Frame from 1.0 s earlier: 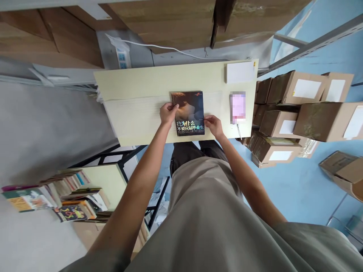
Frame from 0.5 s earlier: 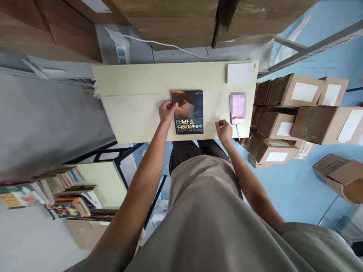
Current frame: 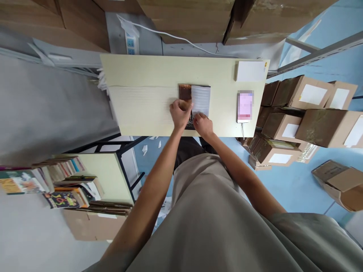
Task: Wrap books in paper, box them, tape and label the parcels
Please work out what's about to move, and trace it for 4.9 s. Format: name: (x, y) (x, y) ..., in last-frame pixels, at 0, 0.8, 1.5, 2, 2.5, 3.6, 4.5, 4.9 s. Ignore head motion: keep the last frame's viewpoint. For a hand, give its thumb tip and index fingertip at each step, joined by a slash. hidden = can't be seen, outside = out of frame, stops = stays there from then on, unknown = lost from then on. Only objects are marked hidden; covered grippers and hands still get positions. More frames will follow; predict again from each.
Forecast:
dark-covered paperback book: (193, 104) (194, 105) (185, 103) (166, 108) (171, 109) (166, 109) stops
translucent white wrapping paper: (201, 101) (200, 101) (190, 100) (166, 108) (171, 111) (165, 109) stops
yellow and black utility knife: hidden hidden hidden hidden outside outside (183, 112) (164, 102)
left hand: (192, 101)/(182, 99) (203, 112)/(194, 105) (190, 122)/(186, 113) (162, 125)/(158, 125) (159, 122)/(151, 116) unknown
right hand: (196, 119)/(193, 120) (199, 93)/(205, 99) (179, 86)/(188, 86) (142, 95)/(150, 87) (142, 98)/(146, 88) unknown

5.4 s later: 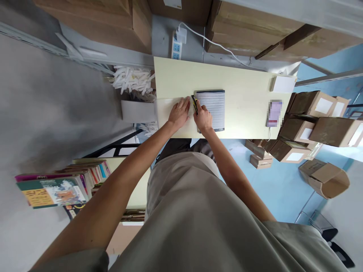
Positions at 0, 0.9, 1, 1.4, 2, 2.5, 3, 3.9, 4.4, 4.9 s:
dark-covered paperback book: (211, 110) (211, 110) (211, 110) (211, 110) (211, 110) (211, 110) (210, 111) (245, 108) (298, 107) (270, 100)
translucent white wrapping paper: (211, 110) (211, 110) (211, 110) (211, 110) (211, 110) (211, 110) (210, 111) (245, 108) (297, 107) (270, 100)
yellow and black utility knife: (196, 105) (197, 131) (200, 131) (212, 132) outside outside outside stops
left hand: (190, 115)/(193, 101) (197, 116)/(194, 100) (197, 116)/(193, 100) (193, 120)/(192, 102) (313, 59)/outside (223, 85)/(222, 63) (203, 121)/(196, 112) (232, 108)/(219, 101) (295, 123)/(268, 109) (256, 117)/(256, 107)
right hand: (198, 112)/(196, 99) (200, 137)/(197, 128) unknown

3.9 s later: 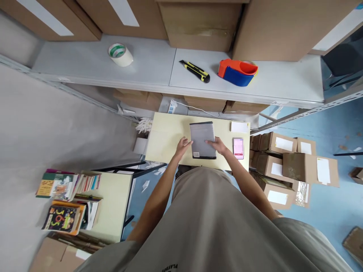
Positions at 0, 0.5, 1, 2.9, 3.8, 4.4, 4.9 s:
dark-covered paperback book: (203, 140) (210, 133) (208, 132) (169, 133) (166, 128) stops
translucent white wrapping paper: (202, 140) (208, 133) (208, 132) (169, 133) (166, 128) stops
brown cardboard box with white label: (60, 258) (60, 258) (60, 258) (60, 258) (60, 258) (60, 258) outside
left hand: (194, 140)/(189, 136) (198, 140)/(198, 135) (203, 144)/(205, 138) (166, 139)/(170, 133) (144, 147)/(147, 143) (109, 233)/(113, 222) outside
right hand: (203, 141)/(206, 140) (215, 138)/(211, 133) (201, 141)/(203, 139) (163, 134)/(166, 132) unknown

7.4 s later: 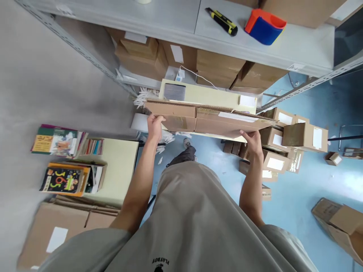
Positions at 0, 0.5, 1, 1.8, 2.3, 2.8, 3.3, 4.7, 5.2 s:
brown cardboard box with white label: (207, 121) (207, 97) (206, 107) (223, 93) (222, 91) (218, 94) (219, 92) (216, 99) (217, 99)
left hand: (163, 118)/(160, 118) (164, 83)/(162, 87) (178, 87)/(179, 88) (200, 87)/(194, 88) (183, 88)/(186, 90) (199, 98)/(193, 93) (203, 89)/(201, 66) (200, 88)/(203, 82) (257, 35)/(265, 23)
right hand: (239, 130)/(243, 124) (236, 114)/(241, 111) unknown

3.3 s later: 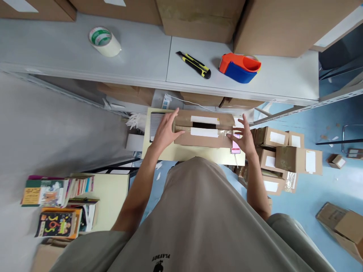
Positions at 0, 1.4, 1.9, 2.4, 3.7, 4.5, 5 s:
brown cardboard box with white label: (204, 128) (203, 129) (205, 128) (205, 128) (205, 128) (209, 129) (213, 130)
orange and blue tape dispenser: (240, 67) (240, 67) (238, 68) (231, 96) (175, 148) (176, 120) (178, 117)
left hand: (185, 130)/(180, 110) (183, 129)/(185, 123) (231, 88)/(238, 76) (215, 119)/(213, 112) (162, 137)/(169, 138) (175, 121)/(175, 126) (179, 123)/(178, 124)
right hand: (227, 135)/(240, 115) (229, 131)/(228, 128) (230, 74)/(239, 64) (225, 109)/(225, 103) (170, 153)/(190, 151) (160, 121)/(191, 122) (161, 117)/(191, 115)

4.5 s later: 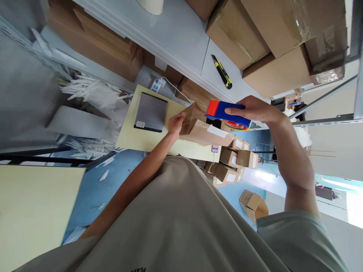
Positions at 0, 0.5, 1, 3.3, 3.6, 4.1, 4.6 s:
brown cardboard box with white label: (204, 128) (205, 130) (210, 134) (198, 132) (198, 131) (198, 132) (223, 132)
orange and blue tape dispenser: (228, 115) (225, 113) (221, 113) (246, 138) (243, 139) (232, 140) (248, 122)
left hand: (187, 113)/(185, 118) (188, 116)/(182, 116) (206, 128)/(204, 112) (189, 123)/(186, 127) (188, 122)/(186, 127) (189, 122)/(186, 126) (225, 114)/(218, 104)
right hand: (221, 112)/(234, 120) (217, 108)/(229, 114) (214, 114)/(225, 114) (245, 137)/(243, 138) (242, 140)/(242, 142) (233, 141)/(234, 142) (247, 126)/(248, 124)

